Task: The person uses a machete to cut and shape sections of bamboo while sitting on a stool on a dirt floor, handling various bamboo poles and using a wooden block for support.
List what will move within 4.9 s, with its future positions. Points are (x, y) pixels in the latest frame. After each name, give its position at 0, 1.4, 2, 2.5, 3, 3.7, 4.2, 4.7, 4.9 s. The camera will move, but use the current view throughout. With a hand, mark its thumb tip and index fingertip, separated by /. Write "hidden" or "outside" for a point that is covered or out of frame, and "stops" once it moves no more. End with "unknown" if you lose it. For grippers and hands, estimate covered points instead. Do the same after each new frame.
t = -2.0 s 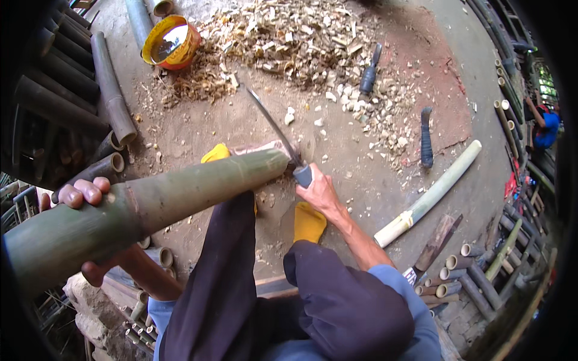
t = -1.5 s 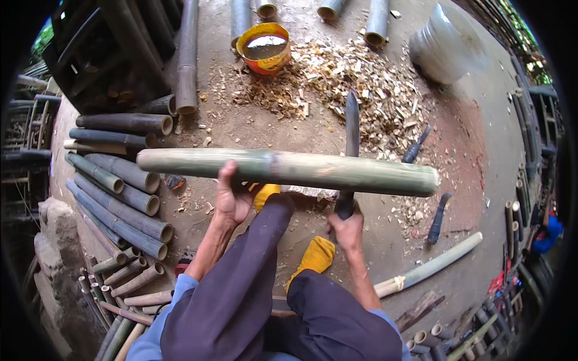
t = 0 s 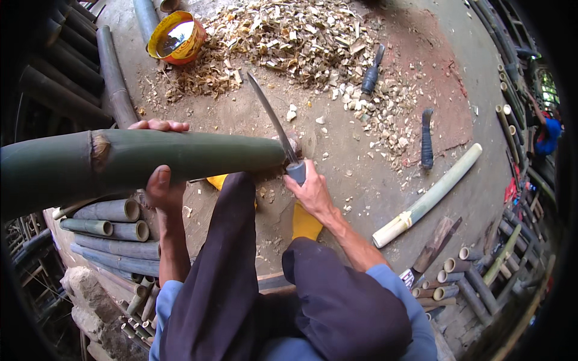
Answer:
green bamboo section with a middle node: (135, 161) (128, 158) (137, 158) (134, 164) (133, 168) (138, 164) (138, 163) (136, 147) (136, 165)
machete with a gray handle: (279, 128) (284, 125) (295, 145) (279, 131) (276, 132) (324, 110) (281, 131) (280, 136) (296, 112)
left hand: (159, 172)/(143, 118) (138, 149)/(143, 126) (151, 159)/(147, 123) (153, 183)/(131, 126) (154, 196)/(132, 133) (143, 167)/(129, 128) (151, 178)/(132, 127) (135, 150)/(137, 119) (127, 167)/(118, 130)
right hand: (288, 178)/(300, 169) (293, 182)/(306, 168) (290, 179)/(301, 170) (289, 176)/(300, 168) (290, 181)/(299, 173) (301, 176)/(316, 164) (295, 176)/(306, 167) (298, 179)/(307, 170) (296, 175)/(309, 166)

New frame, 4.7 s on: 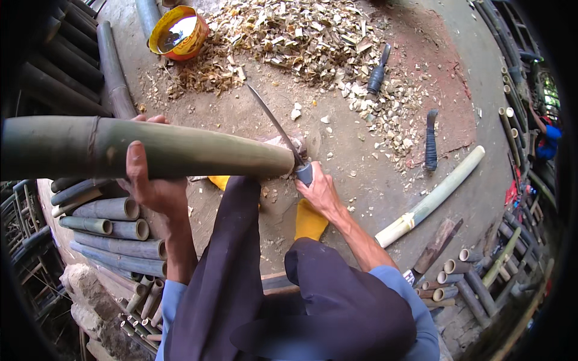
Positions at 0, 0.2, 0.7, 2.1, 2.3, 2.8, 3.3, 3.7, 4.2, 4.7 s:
green bamboo section with a middle node: (135, 148) (136, 166) (141, 168) (142, 171) (139, 180) (142, 180) (146, 163) (141, 178) (145, 171) (149, 182)
machete with a gray handle: (283, 134) (300, 111) (308, 110) (286, 127) (293, 114) (296, 138) (327, 105) (320, 111) (285, 132) (283, 130)
left hand: (135, 151)/(137, 118) (127, 169)/(117, 130) (146, 180)/(119, 131) (133, 181)/(118, 138) (135, 198)/(113, 145) (137, 207)/(118, 143) (125, 181)/(114, 127) (130, 211)/(113, 141) (137, 199)/(120, 130) (135, 206)/(108, 144)

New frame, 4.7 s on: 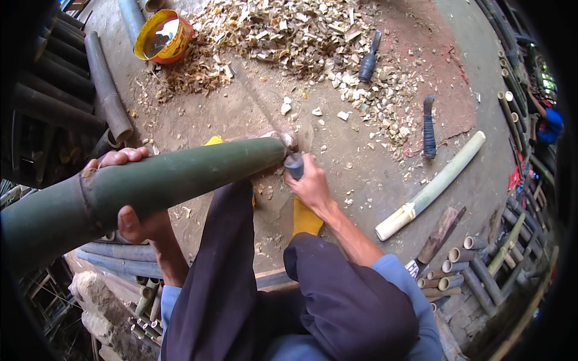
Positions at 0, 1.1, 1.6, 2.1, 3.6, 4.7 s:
green bamboo section with a middle node: (137, 189) (151, 108) (165, 94) (234, 201) (233, 214) (230, 221)
machete with a gray handle: (274, 125) (394, 82) (388, 75) (283, 180) (239, 184) (238, 185)
left hand: (125, 214)/(96, 155) (151, 115)/(158, 58) (166, 7)/(191, 22) (204, 154)/(251, 156) (210, 220)/(237, 222) (211, 239)/(244, 234)
right hand: (290, 172)/(302, 165) (383, 111)/(397, 110) (368, 128)/(379, 121) (293, 210)/(303, 190) (279, 197)/(282, 185) (274, 202)/(278, 186)

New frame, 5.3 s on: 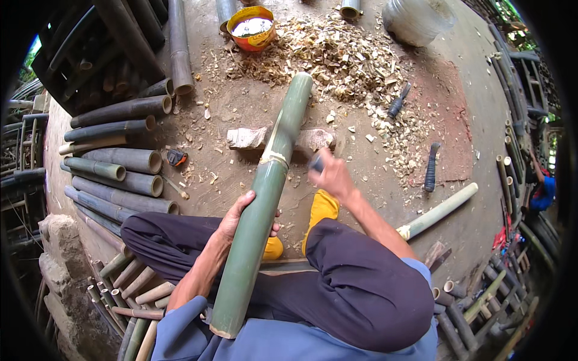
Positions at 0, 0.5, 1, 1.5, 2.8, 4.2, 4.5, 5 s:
green bamboo section with a middle node: (269, 182) (268, 182) (264, 182) (249, 189) (252, 176) (246, 176) stops
machete with a gray handle: (300, 149) (280, 165) (240, 177) (258, 181) (269, 146) (231, 173) (223, 187) (241, 166)
left hand: (250, 192)/(274, 200) (251, 189)/(268, 200) (242, 185)/(269, 194) (236, 189)/(264, 200) (233, 180)/(265, 191) (222, 188)/(254, 197) (220, 190)/(252, 196) (217, 185)/(249, 193)
right hand: (310, 170)/(319, 160) (305, 184)/(312, 172) (291, 201)/(299, 186) (285, 205)/(289, 189) (290, 173)/(295, 161) (277, 194)/(282, 180) (277, 201)/(279, 190) (274, 185)/(279, 174)

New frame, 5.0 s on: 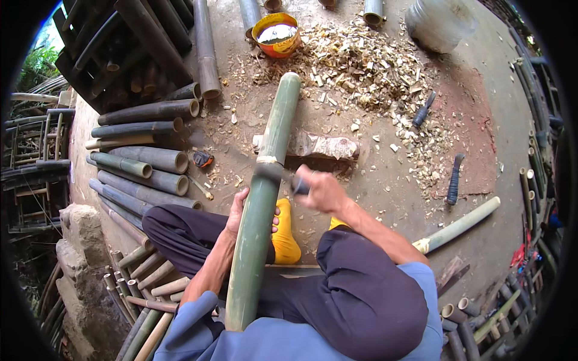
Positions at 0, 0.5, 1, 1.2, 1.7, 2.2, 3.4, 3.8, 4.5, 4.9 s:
green bamboo section with a middle node: (266, 180) (265, 176) (262, 177) (258, 173) (382, 85) (454, 241) stops
machete with a gray handle: (266, 169) (280, 141) (280, 133) (290, 136) (313, 138) (335, 141) (335, 141) (340, 140) (356, 129) (341, 126)
green bamboo section with a node near one end: (120, 164) (120, 164) (120, 164) (120, 164) (120, 164) (120, 164) (160, 169) (158, 118) (219, 105) (228, 105)
left hand: (242, 186)/(273, 195) (242, 182)/(275, 193) (241, 189)/(272, 195) (233, 185)/(265, 190) (404, 136)/(392, 90) (190, 164)/(188, 150) (169, 163)/(177, 161) (153, 112)/(153, 106) (227, 92)/(230, 85) (232, 93)/(239, 85)
right hand: (298, 189)/(303, 179) (301, 172)/(308, 159) (300, 171)/(309, 159) (303, 182)/(316, 168) (331, 189)/(358, 149) (443, 244)/(444, 240) (420, 161)/(416, 147) (339, 184)/(353, 172) (346, 185)/(359, 174) (340, 175)/(349, 169)

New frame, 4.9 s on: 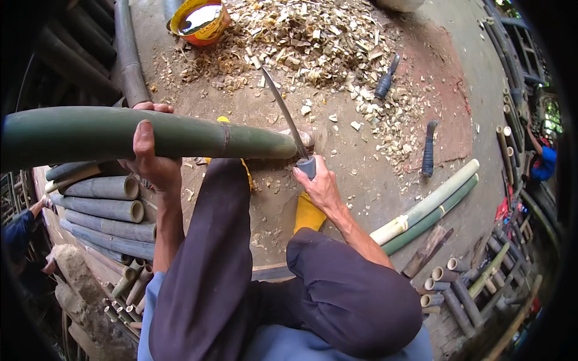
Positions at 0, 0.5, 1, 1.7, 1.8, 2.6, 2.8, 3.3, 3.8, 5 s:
machete with a gray handle: (289, 122) (303, 109) (297, 108) (297, 122) (303, 108) (292, 114) (310, 124) (298, 122) (294, 114) (295, 117)
green bamboo section with a node near one end: (149, 134) (153, 146) (150, 148) (152, 160) (153, 166) (152, 162) (156, 162) (159, 155) (154, 163) (152, 167)
left hand: (142, 128)/(151, 110) (134, 145)/(129, 111) (113, 141)/(121, 117) (129, 172)/(115, 128) (131, 177)/(114, 130) (117, 168)/(102, 131) (118, 174)/(105, 128) (112, 164)/(116, 126) (107, 175)/(94, 135) (99, 187)/(87, 143)

